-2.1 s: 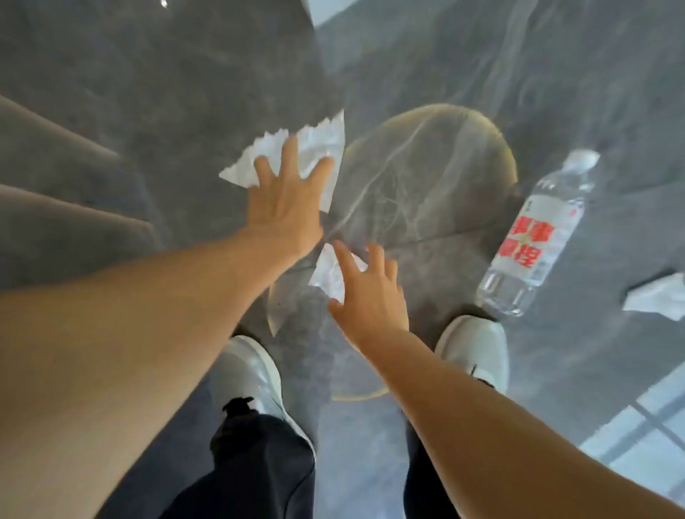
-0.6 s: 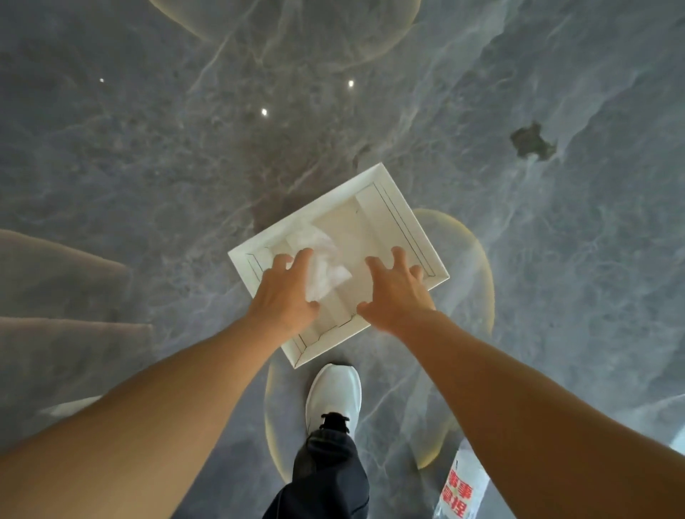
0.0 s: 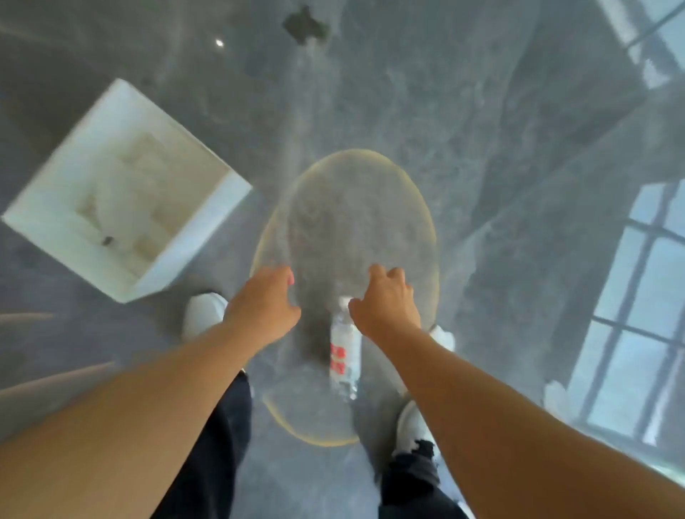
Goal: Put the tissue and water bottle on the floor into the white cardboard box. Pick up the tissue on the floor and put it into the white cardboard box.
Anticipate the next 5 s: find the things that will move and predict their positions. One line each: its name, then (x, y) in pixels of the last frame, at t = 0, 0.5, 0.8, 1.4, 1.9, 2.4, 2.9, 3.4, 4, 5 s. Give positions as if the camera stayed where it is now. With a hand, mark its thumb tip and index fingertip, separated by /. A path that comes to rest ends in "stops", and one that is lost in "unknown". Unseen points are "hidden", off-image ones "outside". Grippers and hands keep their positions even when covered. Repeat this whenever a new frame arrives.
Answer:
clear plastic water bottle: (344, 351) (344, 351) (344, 346) (286, 322) (111, 263) (147, 197) stops
crumpled white tissue: (442, 338) (442, 338) (428, 341) (408, 303) (158, 217) hidden hidden hidden hidden hidden
left hand: (293, 309)/(288, 284) (394, 366)/(380, 328) (360, 354)/(355, 318) (311, 331)/(291, 272) (70, 252)/(37, 176) (51, 273)/(22, 244) (46, 279)/(11, 283) outside (616, 382)/(592, 371) outside
right hand: (359, 298)/(370, 278) (474, 386)/(480, 356) (426, 363)/(421, 340) (418, 308)/(407, 300) (151, 207)/(138, 195) (162, 210)/(150, 180) (175, 156)/(173, 146) (309, 381)/(293, 365) (579, 333)/(542, 333) outside

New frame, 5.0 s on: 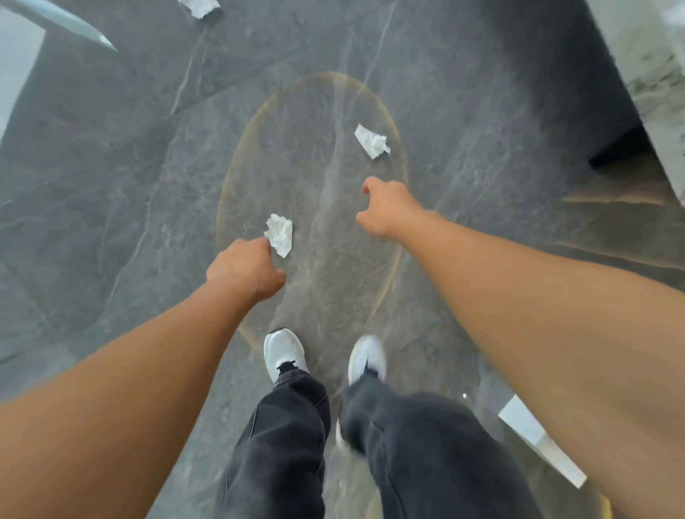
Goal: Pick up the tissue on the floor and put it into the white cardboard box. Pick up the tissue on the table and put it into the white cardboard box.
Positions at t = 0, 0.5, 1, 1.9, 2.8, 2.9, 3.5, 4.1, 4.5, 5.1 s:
crumpled white tissue: (278, 233) (282, 227) (313, 207) (568, 438) hidden hidden hidden hidden hidden hidden
crumpled white tissue: (371, 141) (370, 138) (365, 174) hidden hidden hidden hidden hidden hidden hidden
left hand: (275, 271)/(266, 257) (291, 238)/(288, 211) (309, 201)/(309, 197) (584, 449)/(580, 432) (637, 441)/(636, 424) outside outside outside outside/(682, 53) outside
right hand: (366, 214)/(368, 196) (355, 167)/(352, 142) (368, 186)/(361, 184) (619, 480)/(608, 469) (664, 492)/(658, 481) outside outside outside outside outside

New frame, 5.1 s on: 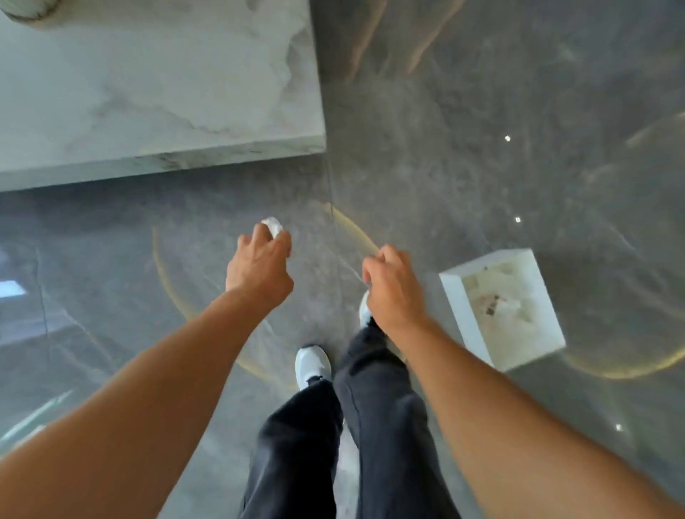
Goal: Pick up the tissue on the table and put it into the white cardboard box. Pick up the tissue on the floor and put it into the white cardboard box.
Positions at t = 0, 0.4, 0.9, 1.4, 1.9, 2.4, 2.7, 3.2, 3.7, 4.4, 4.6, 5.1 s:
crumpled white tissue: (272, 227) (464, 312) hidden hidden hidden hidden hidden hidden hidden hidden hidden hidden
crumpled white tissue: outside outside outside outside outside outside outside outside outside outside outside (168, 326)
white tissue with torn tail: outside outside outside outside outside outside outside outside outside outside outside (212, 313)
left hand: (275, 273)/(284, 251) (461, 345)/(470, 331) (509, 330)/(522, 297) (421, 327)/(422, 316) (97, 467)/(99, 450) outside outside outside (1, 462)/(1, 460) outside outside (150, 347)/(163, 335)
right hand: (385, 283)/(370, 279) (541, 357)/(526, 345) (549, 350)/(553, 331) (463, 333)/(464, 323) (181, 389)/(182, 377) outside outside outside outside outside outside (215, 333)/(221, 320)

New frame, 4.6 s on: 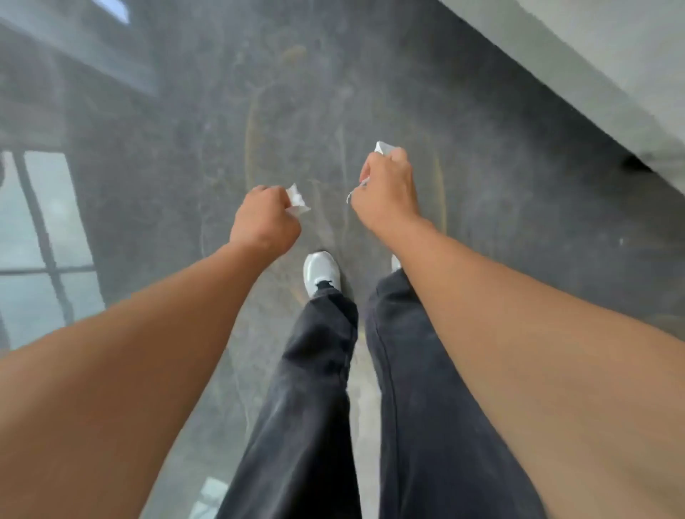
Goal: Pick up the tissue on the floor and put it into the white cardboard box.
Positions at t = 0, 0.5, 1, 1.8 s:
crumpled white tissue: (295, 200) (610, 325) outside outside
white tissue with torn tail: (382, 152) (675, 353) outside outside
left hand: (282, 214)/(287, 210) (592, 333)/(587, 322) outside outside
right hand: (369, 185)/(371, 161) (654, 365)/(646, 350) outside outside

